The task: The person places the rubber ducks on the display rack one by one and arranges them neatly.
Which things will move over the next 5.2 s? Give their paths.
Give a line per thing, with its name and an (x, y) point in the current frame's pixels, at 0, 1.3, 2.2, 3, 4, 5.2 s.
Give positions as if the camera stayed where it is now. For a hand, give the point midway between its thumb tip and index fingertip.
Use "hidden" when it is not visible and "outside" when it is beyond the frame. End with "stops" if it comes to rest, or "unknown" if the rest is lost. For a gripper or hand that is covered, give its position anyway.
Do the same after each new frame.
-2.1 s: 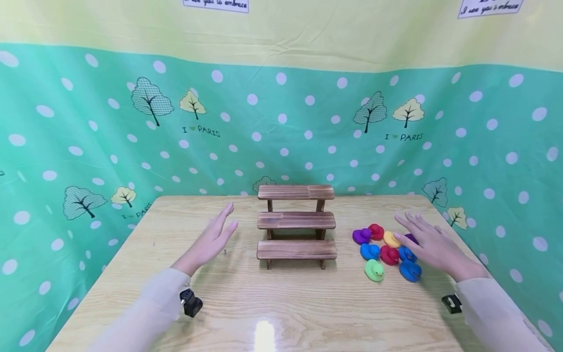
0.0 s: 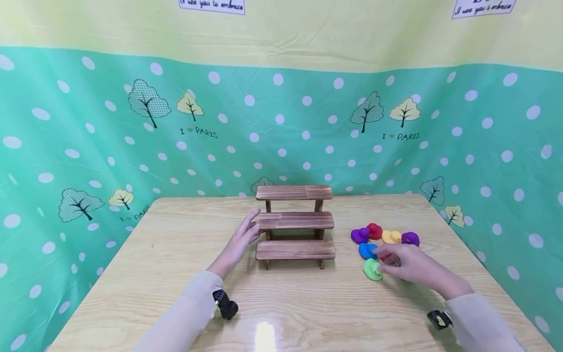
green rubber duck: (373, 270) (373, 271) (367, 261) (350, 237) (309, 218) (271, 191)
right hand: (373, 264) (366, 275) (363, 265) (347, 240) (304, 220) (267, 192)

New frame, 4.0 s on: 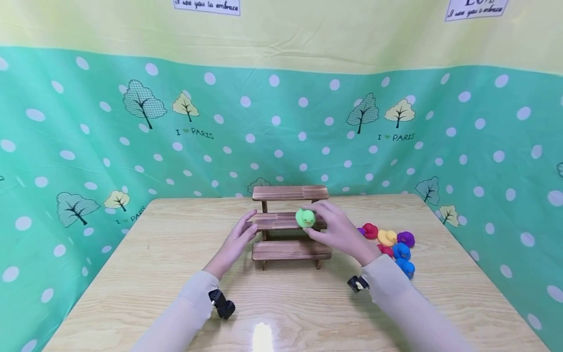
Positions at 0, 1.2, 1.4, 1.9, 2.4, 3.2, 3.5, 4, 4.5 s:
green rubber duck: (305, 218) (267, 192) stops
right hand: (300, 221) (263, 193) (261, 190) (262, 188) (263, 190) (263, 188) (264, 188) (268, 190) (273, 190)

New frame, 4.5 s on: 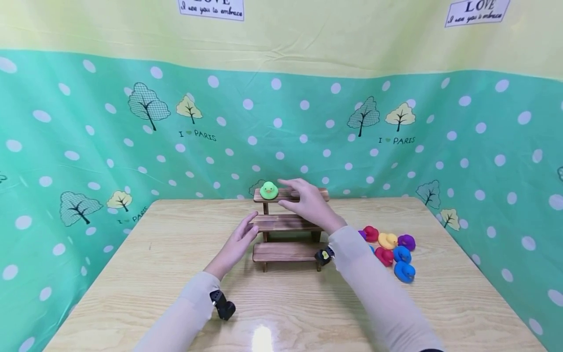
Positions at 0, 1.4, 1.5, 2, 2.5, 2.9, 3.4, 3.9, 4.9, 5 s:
right hand: (275, 192) (316, 208) (319, 210) (335, 218) (352, 229) (359, 242) (359, 251) stops

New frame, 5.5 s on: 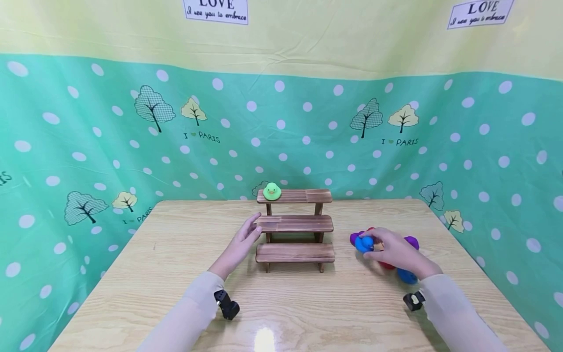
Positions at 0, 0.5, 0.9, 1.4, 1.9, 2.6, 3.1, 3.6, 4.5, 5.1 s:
blue rubber duck: (364, 244) (362, 235) (357, 227) (347, 216) (336, 208) (312, 198) (301, 191) stops
right hand: (361, 248) (358, 238) (355, 229) (344, 219) (331, 211) (307, 200) (296, 193) stops

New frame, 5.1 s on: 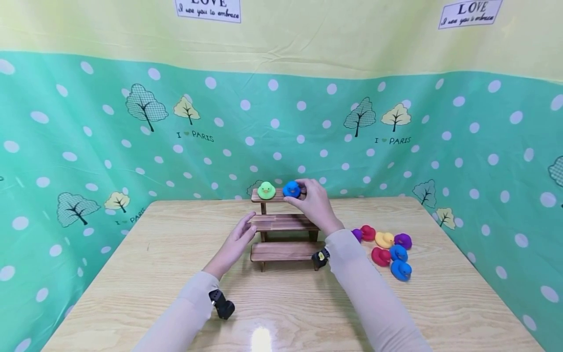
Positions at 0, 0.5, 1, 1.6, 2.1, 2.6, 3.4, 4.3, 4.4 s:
right hand: (286, 191) (289, 191) (298, 193) (306, 197) (329, 204) (345, 219) (347, 233) (343, 243) (343, 243)

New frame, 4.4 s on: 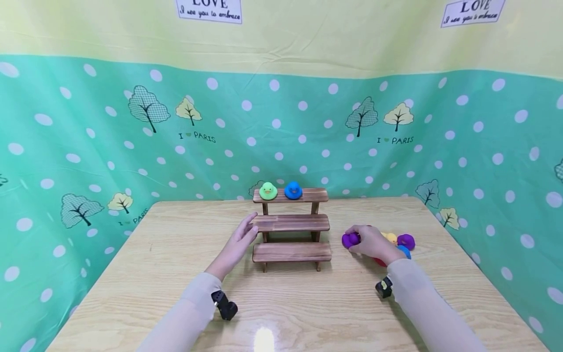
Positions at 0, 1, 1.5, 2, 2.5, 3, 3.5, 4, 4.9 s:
purple rubber duck: (351, 240) (352, 226) (350, 213) (345, 199) (334, 193) (321, 191) (317, 191) stops
right hand: (345, 244) (348, 229) (346, 215) (341, 200) (330, 194) (317, 192) (310, 192) stops

